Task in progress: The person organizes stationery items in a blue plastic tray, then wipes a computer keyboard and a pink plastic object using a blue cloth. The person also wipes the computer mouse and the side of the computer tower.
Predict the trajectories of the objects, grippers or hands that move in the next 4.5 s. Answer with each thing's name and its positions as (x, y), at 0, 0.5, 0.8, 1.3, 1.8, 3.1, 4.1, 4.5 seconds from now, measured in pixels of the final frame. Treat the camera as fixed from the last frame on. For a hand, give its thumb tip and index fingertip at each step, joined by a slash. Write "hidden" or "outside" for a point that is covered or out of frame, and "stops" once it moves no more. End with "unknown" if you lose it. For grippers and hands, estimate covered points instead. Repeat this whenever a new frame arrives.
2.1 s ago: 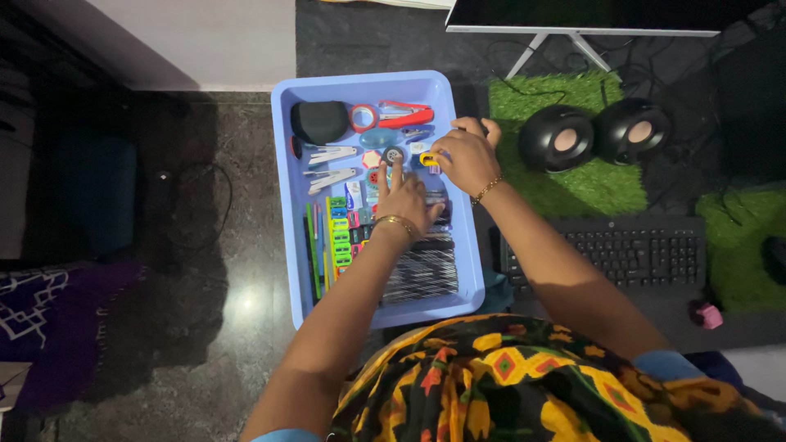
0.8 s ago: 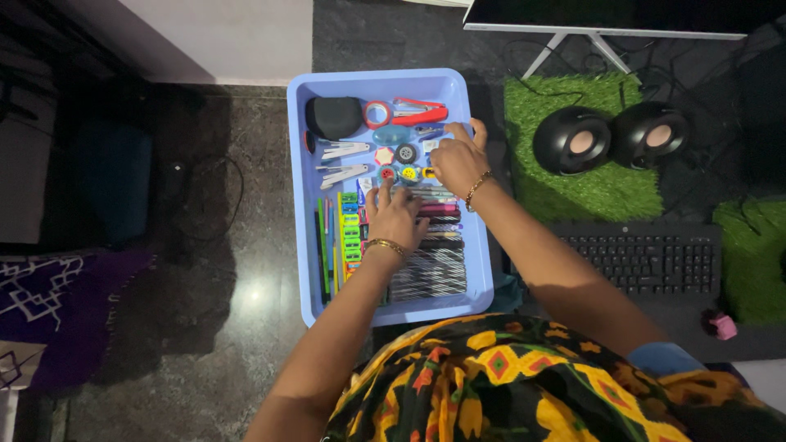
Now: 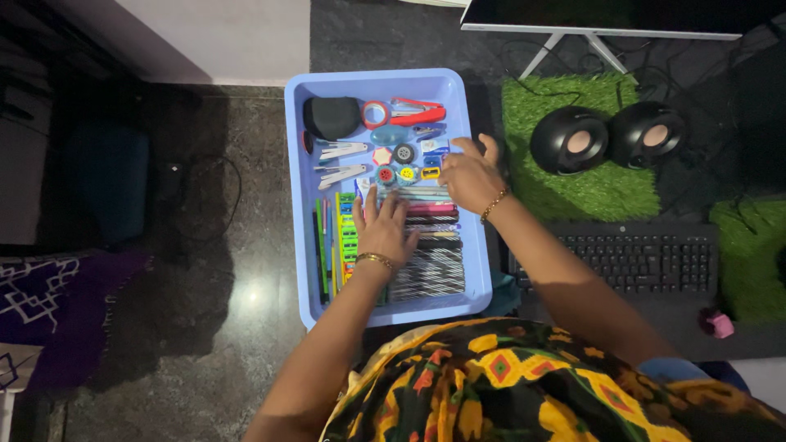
left hand: (417, 234)/(404, 200) (421, 241)/(409, 197) (417, 254)/(398, 200) (401, 282)/(387, 225) (360, 272)/(365, 233) (433, 316)/(416, 273) (432, 317)/(419, 280) (435, 321)/(420, 288)
right hand: (451, 183)/(444, 189) (443, 201)/(442, 198) (446, 203)/(447, 204) (432, 258)/(430, 225) (437, 259)/(427, 236) (424, 245)/(424, 239) (423, 256)/(419, 240) (423, 257)/(418, 241)

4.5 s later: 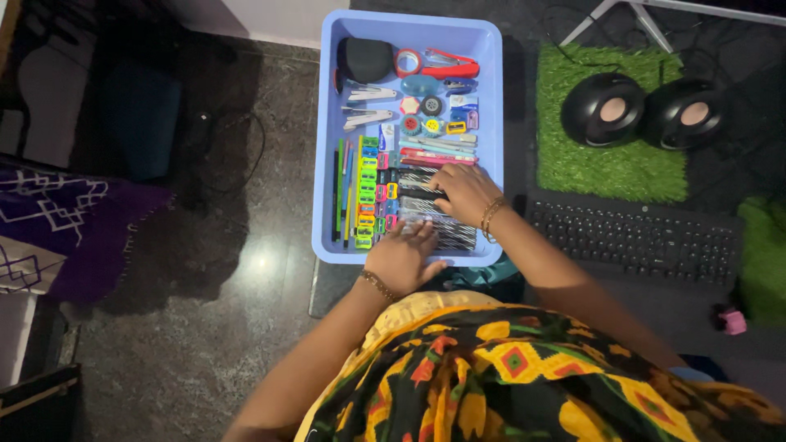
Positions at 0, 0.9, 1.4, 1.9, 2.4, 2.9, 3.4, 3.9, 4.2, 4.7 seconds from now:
left hand: (445, 264)/(433, 233) (329, 222)/(333, 203) (343, 222)/(332, 200) (342, 222)/(331, 200) (345, 224)/(333, 200) (346, 227)/(332, 201) (357, 224)/(349, 198) (396, 226)/(346, 187) (393, 221)/(346, 186) (390, 223)/(349, 188)
right hand: (439, 206)/(436, 189) (406, 236)/(395, 223) (373, 186)/(352, 140) (363, 171)/(342, 127) (365, 160)/(343, 123) (360, 157)/(339, 121) (367, 160)/(346, 119) (412, 191)/(403, 146) (449, 205)/(446, 162) (469, 220)/(466, 183)

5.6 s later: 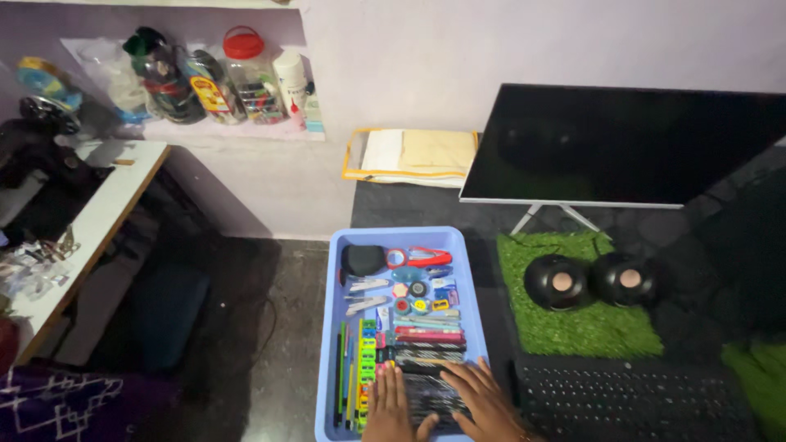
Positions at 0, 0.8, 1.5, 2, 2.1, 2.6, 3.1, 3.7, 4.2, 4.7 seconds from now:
small pink plastic brush: outside outside outside outside outside outside outside outside outside (761, 433)
left hand: (433, 418)/(391, 372) (433, 413)/(389, 369) (437, 409)/(393, 363) (434, 413)/(405, 362) (442, 420)/(417, 365) outside/(482, 375) outside/(553, 385) (568, 441)/(558, 345) outside/(567, 350) (580, 426)/(537, 360)
right hand: (455, 416)/(445, 372) (461, 429)/(454, 381) outside/(462, 389) outside/(461, 394) outside/(462, 393) outside/(533, 395) outside/(615, 407) outside outside outside

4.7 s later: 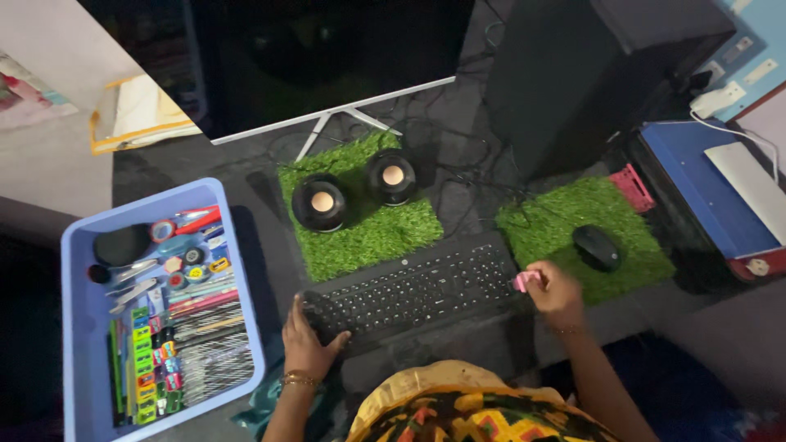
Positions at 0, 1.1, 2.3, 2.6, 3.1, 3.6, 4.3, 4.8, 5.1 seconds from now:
small pink plastic brush: (528, 281) (447, 277) (380, 336) (397, 319) (394, 327) (417, 316) (473, 297) (439, 271) (327, 308)
left hand: (348, 337)/(294, 294) (330, 368)/(288, 320) (332, 366)/(293, 324) stops
right hand: (525, 277)/(529, 268) (447, 288)/(448, 267) (382, 348)/(376, 324) (400, 327)/(395, 307) (397, 334)/(393, 316) (418, 324)/(417, 302) (470, 299)/(478, 284) (436, 279)/(440, 260) (325, 320)/(320, 297)

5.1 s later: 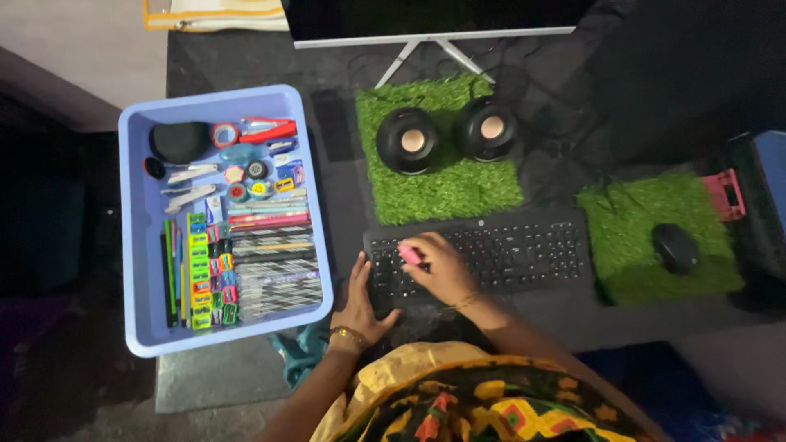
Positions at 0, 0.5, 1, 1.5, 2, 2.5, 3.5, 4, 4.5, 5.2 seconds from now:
small pink plastic brush: (410, 255) (406, 235) (387, 319) (399, 318) (418, 312) (412, 299) (430, 307) (444, 304) (499, 292) (572, 304)
left hand: (398, 315)/(366, 262) (399, 318)/(358, 264) (403, 315)/(351, 261) stops
right hand: (404, 267)/(403, 243) (407, 250)/(403, 225) (389, 324)/(379, 316) (404, 332)/(396, 307) (405, 316)/(404, 300) (404, 311)/(403, 292) (416, 312)/(419, 297) (432, 307)/(435, 293) (486, 297)/(492, 282) (561, 307)/(570, 295)

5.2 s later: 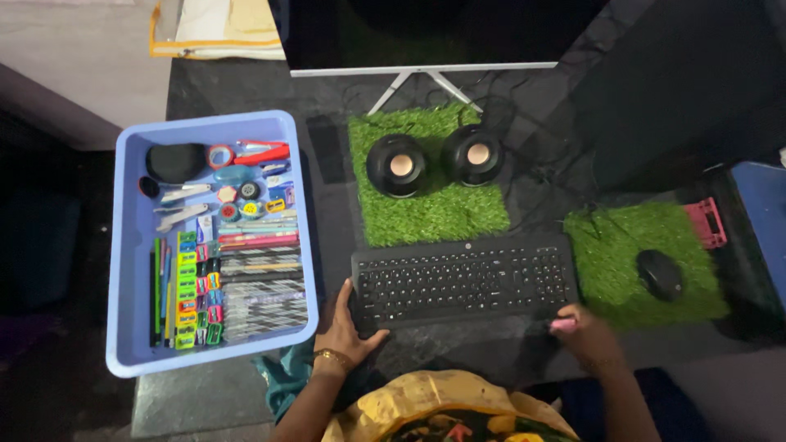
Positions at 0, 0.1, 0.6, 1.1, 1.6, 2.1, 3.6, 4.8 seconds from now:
teal blue cloth: (285, 378) (285, 378) (314, 361) (385, 336) (542, 284) (456, 274) (411, 270) (417, 270)
left hand: (385, 335)/(344, 278) (386, 336)/(343, 279) (358, 392)/(341, 341) (388, 354)/(386, 330) (367, 335)/(348, 302) (371, 344)/(347, 297) stops
right hand: (553, 328)/(562, 317) (560, 326)/(573, 314) (522, 306)/(540, 274) (406, 370)/(396, 314) (574, 284)/(571, 257) (427, 299)/(443, 252) (388, 304)/(386, 264) (408, 299)/(405, 265)

